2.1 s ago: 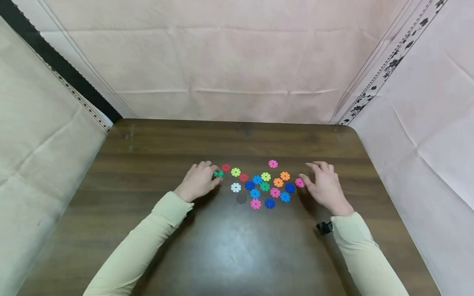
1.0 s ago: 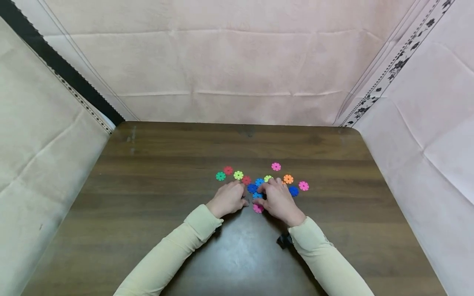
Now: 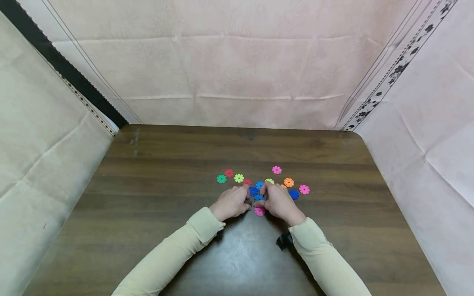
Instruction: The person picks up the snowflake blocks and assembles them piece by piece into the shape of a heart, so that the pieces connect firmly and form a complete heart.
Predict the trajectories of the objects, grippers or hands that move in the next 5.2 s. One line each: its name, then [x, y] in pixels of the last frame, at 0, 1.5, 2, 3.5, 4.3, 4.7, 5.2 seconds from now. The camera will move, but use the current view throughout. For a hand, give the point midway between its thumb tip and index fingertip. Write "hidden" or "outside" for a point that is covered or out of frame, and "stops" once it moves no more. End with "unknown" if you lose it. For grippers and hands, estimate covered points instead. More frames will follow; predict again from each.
gray snowflake block: [250, 201] [260, 168] [261, 168] [265, 164] [253, 153] stops
light blue snowflake block: [258, 198] [270, 171] [270, 171] [269, 168] [260, 158] [260, 156] [256, 157]
left hand: [248, 203] [259, 169] [260, 169] [265, 165] [254, 155] [253, 152] [251, 151]
right hand: [257, 200] [270, 174] [269, 173] [269, 168] [263, 173] [261, 187] [260, 189]

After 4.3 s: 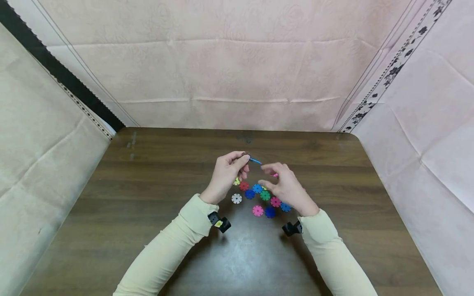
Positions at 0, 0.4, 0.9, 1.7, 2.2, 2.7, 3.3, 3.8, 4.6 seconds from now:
gray snowflake block: [247, 156] [247, 154] [245, 154] [245, 158] [246, 159] [252, 162] [253, 164] stops
light blue snowflake block: [255, 160] [254, 159] [251, 160] [248, 163] [246, 167] [249, 170] [249, 172] stops
light blue snowflake block: [257, 188] [257, 188] [257, 188] [258, 188] [267, 166] [263, 162] [260, 164] stops
right hand: [259, 175] [257, 190] [256, 192] [256, 190] [266, 167] [263, 164] [260, 166] [258, 167] [263, 166]

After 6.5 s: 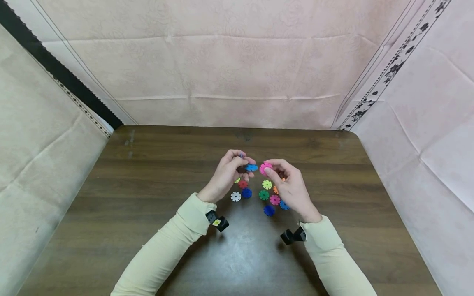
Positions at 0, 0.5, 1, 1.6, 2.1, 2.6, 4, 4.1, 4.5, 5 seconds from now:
gray snowflake block: hidden hidden hidden hidden [252, 171] [249, 177] [244, 176] stops
pink snowflake block: [265, 169] [266, 169] [266, 169] [262, 169] [267, 162] [263, 167] [255, 164] stops
dark blue snowflake block: [269, 210] [269, 210] [269, 210] [269, 210] [269, 210] [269, 210] [268, 210] [268, 210] [265, 191] [268, 171]
left hand: [244, 157] [248, 157] [248, 157] [250, 157] [251, 155] [259, 163] [251, 161] stops
right hand: [263, 168] [262, 168] [262, 168] [258, 168] [269, 159] [265, 163] [266, 212] [266, 212] [264, 194] [267, 175]

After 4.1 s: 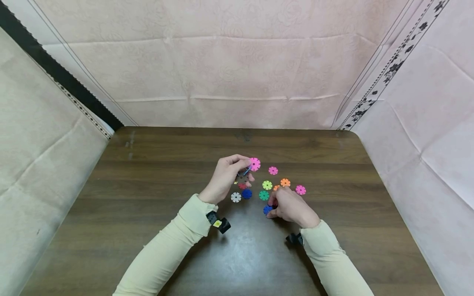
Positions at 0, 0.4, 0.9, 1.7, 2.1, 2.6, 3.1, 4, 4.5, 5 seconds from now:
gray snowflake block: [244, 177] [244, 177] [245, 177] [249, 178] [249, 178] [250, 178] [249, 177] [249, 177] [249, 176] [254, 171]
light blue snowflake block: [238, 178] [238, 178] [239, 179] hidden hidden hidden hidden hidden hidden [247, 173]
light blue snowflake block: [247, 171] [248, 171] [249, 172] [252, 173] [251, 174] [251, 174] [251, 172] [252, 171] [254, 168] [259, 168]
pink snowflake block: [254, 164] [254, 164] [255, 165] [259, 166] [259, 166] [259, 166] [258, 164] [259, 163] [260, 161] [263, 159]
dark blue snowflake block: [268, 210] [265, 192] [268, 172] [268, 171] [267, 172] [266, 172] [264, 169] [266, 166] [269, 165] [273, 163]
left hand: [251, 161] [251, 162] [253, 160] stops
right hand: [266, 212] [264, 194] [266, 175] [267, 177] [264, 177] [264, 176] [262, 173] [263, 170] [264, 168] [270, 166]

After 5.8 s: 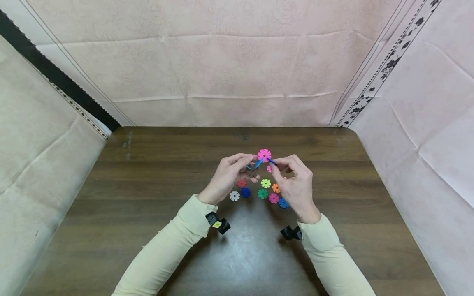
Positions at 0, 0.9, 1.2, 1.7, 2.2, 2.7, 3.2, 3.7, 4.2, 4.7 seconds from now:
gray snowflake block: [253, 168] [248, 184] [244, 182] stops
light blue snowflake block: [248, 170] [241, 182] stops
light blue snowflake block: [258, 164] [250, 176] [245, 173] stops
pink snowflake block: [264, 155] [255, 168] [248, 165] stops
dark blue snowflake block: [272, 162] [262, 168] [257, 166] stops
green snowflake block: [262, 193] [262, 193] [262, 193] [262, 193] [263, 193] [264, 174] [267, 167] stops
right hand: [269, 165] [261, 171] [266, 175] [260, 195] [262, 196] [264, 173] [267, 164] stops

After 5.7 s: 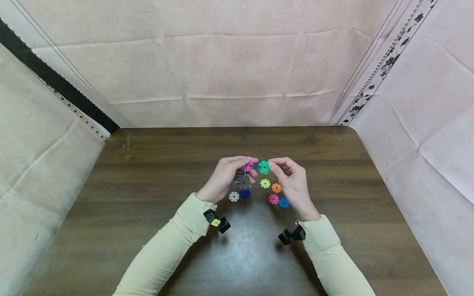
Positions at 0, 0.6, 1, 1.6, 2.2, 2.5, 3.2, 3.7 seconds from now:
right hand: [268, 163] [266, 165] [269, 165] [260, 183] [262, 185] [263, 185] [268, 177] [269, 180]

